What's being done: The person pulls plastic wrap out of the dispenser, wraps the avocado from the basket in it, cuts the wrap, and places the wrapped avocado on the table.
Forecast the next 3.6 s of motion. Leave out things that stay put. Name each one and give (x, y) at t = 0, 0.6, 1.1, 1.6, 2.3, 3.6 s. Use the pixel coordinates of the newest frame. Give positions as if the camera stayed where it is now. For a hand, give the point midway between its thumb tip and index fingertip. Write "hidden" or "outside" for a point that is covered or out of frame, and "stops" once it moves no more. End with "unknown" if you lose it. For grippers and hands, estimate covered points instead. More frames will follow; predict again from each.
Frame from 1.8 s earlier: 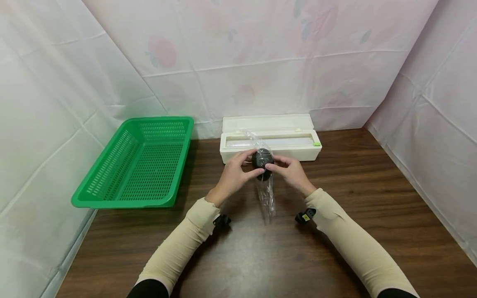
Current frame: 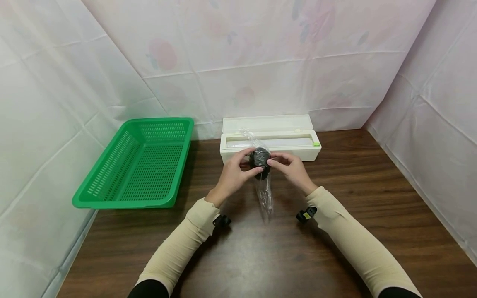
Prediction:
left hand: (253, 158) (253, 159) (254, 161) (254, 162) (256, 164) (238, 143)

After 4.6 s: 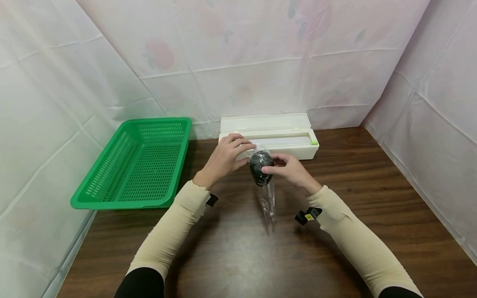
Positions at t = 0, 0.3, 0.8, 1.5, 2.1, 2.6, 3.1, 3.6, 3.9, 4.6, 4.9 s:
left hand: (247, 153) (247, 154) (243, 150) (247, 153) (247, 157) (246, 157) (248, 152) (254, 157) stops

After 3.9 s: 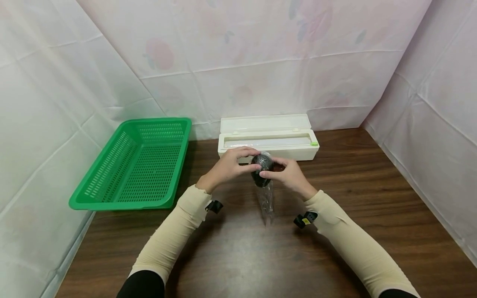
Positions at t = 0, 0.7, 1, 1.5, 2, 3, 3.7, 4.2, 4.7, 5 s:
left hand: (255, 161) (254, 160) (255, 160) (254, 160) (258, 167) (258, 172) (255, 167) stops

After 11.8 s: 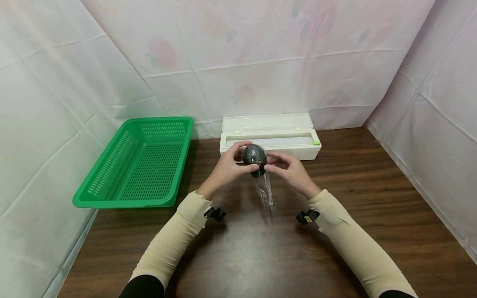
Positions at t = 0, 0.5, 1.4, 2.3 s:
dark avocado in clear plastic wrap: (255, 160) (246, 153) (242, 150) (246, 148)
left hand: (249, 155) (239, 147) (234, 143) (235, 140)
right hand: (260, 160) (254, 177) (260, 170) (259, 176)

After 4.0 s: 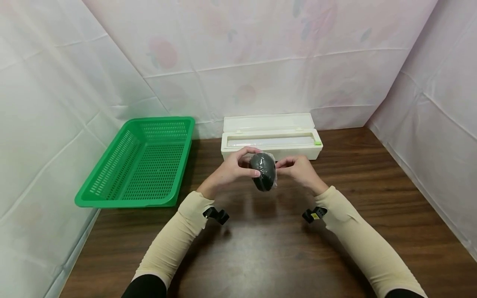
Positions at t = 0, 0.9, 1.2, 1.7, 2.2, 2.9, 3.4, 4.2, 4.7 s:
right hand: (269, 170) (271, 166) (269, 160) (269, 158) (267, 175) (269, 171) (261, 170) (266, 171) (266, 167)

